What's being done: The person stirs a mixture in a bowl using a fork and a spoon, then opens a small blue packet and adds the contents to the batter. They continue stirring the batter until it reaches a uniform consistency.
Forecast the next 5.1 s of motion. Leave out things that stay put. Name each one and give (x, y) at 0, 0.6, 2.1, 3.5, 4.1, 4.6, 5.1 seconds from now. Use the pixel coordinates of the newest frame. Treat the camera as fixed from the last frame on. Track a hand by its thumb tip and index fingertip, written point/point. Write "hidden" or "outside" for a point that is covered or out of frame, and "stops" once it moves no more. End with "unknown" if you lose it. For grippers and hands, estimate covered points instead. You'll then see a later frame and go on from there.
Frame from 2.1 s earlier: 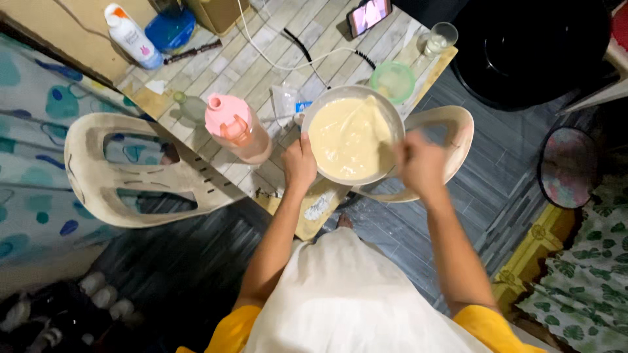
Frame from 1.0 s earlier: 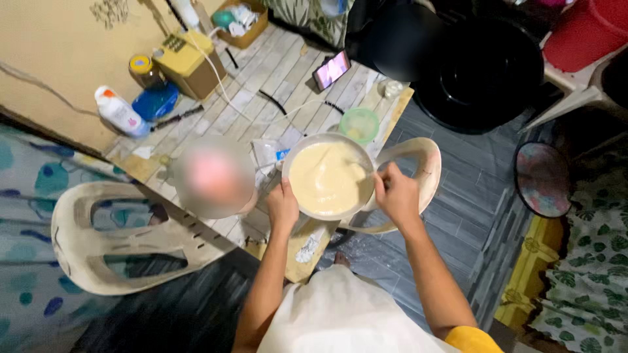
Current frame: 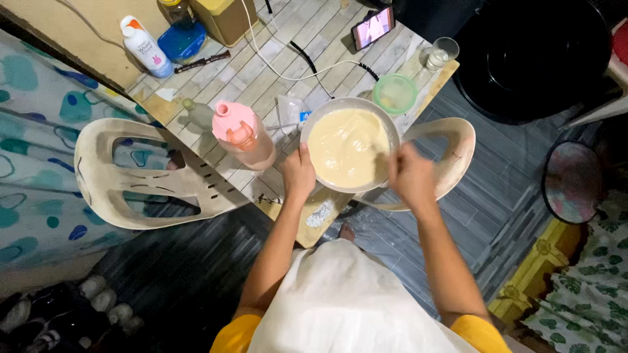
metal fork: (383, 157) (378, 165) (387, 157) (368, 180) (357, 174) (358, 176) (379, 163)
right hand: (386, 160)/(393, 163) (379, 158)/(387, 159) (389, 165)/(396, 166) (380, 174)/(385, 172) (369, 171)/(374, 169) (380, 178)/(380, 172) (391, 186)/(391, 182)

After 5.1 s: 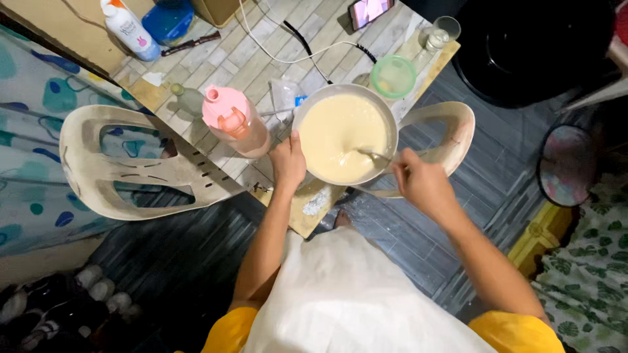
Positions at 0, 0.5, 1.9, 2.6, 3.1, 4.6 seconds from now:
metal bowl of batter: (345, 135) (347, 141) (349, 145) (351, 149) (350, 151) (358, 143)
metal fork: (378, 156) (372, 178) (369, 140) (379, 115) (373, 119) (397, 106)
left hand: (296, 134)/(302, 146) (297, 134)/(302, 145) (299, 132)/(305, 143) (303, 141)/(306, 156) (301, 147)/(306, 156) (309, 133)/(312, 146)
right hand: (390, 179)/(390, 175) (383, 179)/(391, 178) (393, 137)/(387, 128) (395, 128)/(390, 123) (389, 132)/(384, 128) (401, 124)/(392, 121)

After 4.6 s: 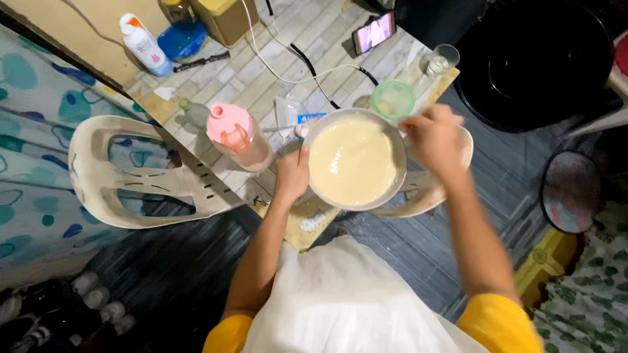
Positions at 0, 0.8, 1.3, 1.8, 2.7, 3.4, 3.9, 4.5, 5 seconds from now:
metal bowl of batter: (354, 160) (360, 161) (356, 160) (357, 166) (352, 159) (323, 176) (326, 180) (319, 176) (319, 176)
metal fork: (392, 126) (382, 136) (387, 146) (375, 154) (390, 139) (347, 171) (348, 172) (351, 182) (349, 181)
left hand: (306, 149)/(309, 161) (311, 150)/(315, 161) (307, 150)/(310, 163) (309, 152)/(313, 160) (301, 153)/(305, 165) (286, 164)/(292, 173) (286, 167)/(286, 176) (237, 157)/(274, 156) (283, 269)/(309, 247)
right hand: (396, 142)/(388, 139) (397, 147)/(391, 142) (402, 147)/(400, 142) (400, 148)/(393, 145) (408, 144)/(404, 144) (349, 171)/(357, 161) (350, 171)/(356, 163) (357, 186)/(360, 185) (353, 183)/(358, 184)

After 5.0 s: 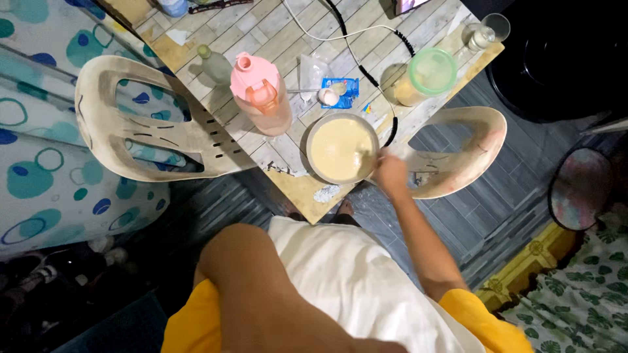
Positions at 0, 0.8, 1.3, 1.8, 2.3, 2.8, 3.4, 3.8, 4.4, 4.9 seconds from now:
metal fork: (369, 154) (366, 160) (373, 151) (360, 163) (368, 163) (369, 161) (374, 157) (377, 153) (370, 145) (373, 139)
left hand: (333, 247)/(358, 226) (314, 149)/(309, 141) (313, 163)/(307, 157) (311, 152)/(304, 142) (315, 154)/(311, 155) (310, 145)/(307, 137) (314, 147)/(312, 139) (292, 144)/(286, 141) (314, 155)/(311, 149) (305, 99)/(303, 94)
right hand: (373, 156)/(378, 157) (376, 161)/(379, 160) (377, 165)/(382, 165) (374, 169)/(376, 169) (377, 170)/(379, 169) (375, 169)/(378, 167) (375, 169)/(378, 166) (398, 168)/(403, 171) (378, 147)/(378, 145) (379, 156)/(386, 155)

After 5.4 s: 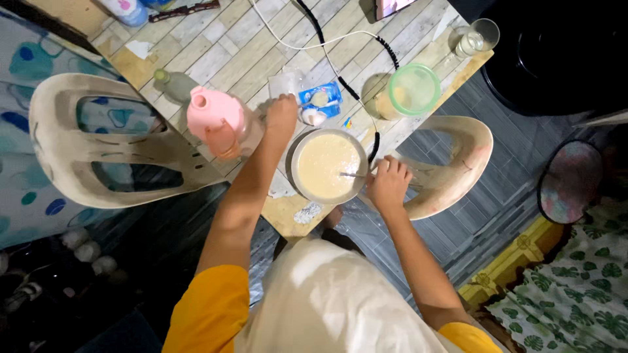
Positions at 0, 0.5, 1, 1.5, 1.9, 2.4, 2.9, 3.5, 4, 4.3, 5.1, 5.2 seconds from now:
metal fork: (356, 176) (356, 176) (356, 176) (356, 176) (356, 176) (363, 146) (303, 137) (295, 191) (291, 198) (297, 205) stops
metal spoon: (305, 105) (306, 113) (332, 168) (343, 185) (342, 189) (349, 200) (362, 183) (359, 184) (357, 185) (353, 192) (356, 168) (358, 181)
left hand: (288, 106)/(289, 102) (297, 128)/(288, 125) (329, 204)/(324, 196) (292, 181)/(290, 166) (299, 169)/(295, 156) (340, 153)/(342, 147) (315, 150)/(314, 147) (287, 171)/(287, 170) (288, 175)/(287, 175) stops
right hand: (370, 175)/(378, 162) (323, 154)/(323, 160) (344, 185)/(346, 184) (351, 189)/(352, 188) (350, 193)/(350, 191) (369, 213)/(367, 207) (371, 188)/(370, 181) (365, 186)/(363, 180) (368, 186)/(366, 181) (369, 187)/(367, 181) (364, 171)/(365, 168) (364, 174)/(366, 171)

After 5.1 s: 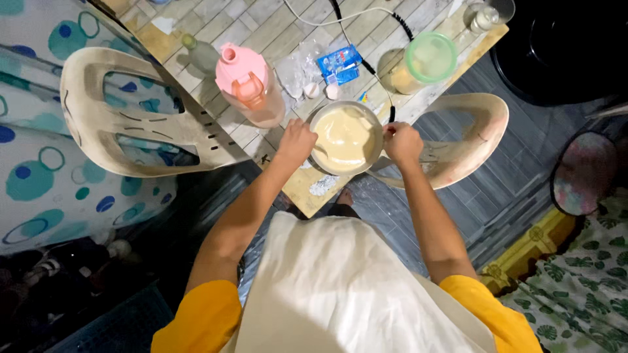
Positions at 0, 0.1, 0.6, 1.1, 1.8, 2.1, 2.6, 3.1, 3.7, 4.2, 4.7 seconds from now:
metal fork: (318, 149) (319, 148) (326, 146) (328, 142) (320, 147) (310, 131) (307, 143) (300, 145) (305, 145) (325, 141) (326, 140)
metal spoon: (374, 127) (375, 140) (370, 151) (372, 151) (370, 144) (376, 143) (375, 151) (364, 131) (369, 134) (381, 151) (375, 142)
left hand: (309, 140)/(308, 142) (309, 140)/(308, 141) (314, 137)/(314, 139) (311, 133)/(312, 134) (306, 139)/(307, 141) (301, 129)/(301, 130) (303, 133)/(303, 135) (298, 135)/(298, 136) (296, 136)/(297, 138) (308, 133)/(308, 136) (312, 133)/(312, 136)
right hand: (381, 134)/(381, 133) (380, 138)/(382, 135) (385, 150)/(384, 146) (383, 150)/(383, 147) (373, 142)/(375, 139) (384, 152)/(382, 149) (384, 153)/(383, 151) (370, 130)/(372, 129) (375, 138)/(376, 134) (385, 154)/(385, 151) (385, 150)/(383, 146)

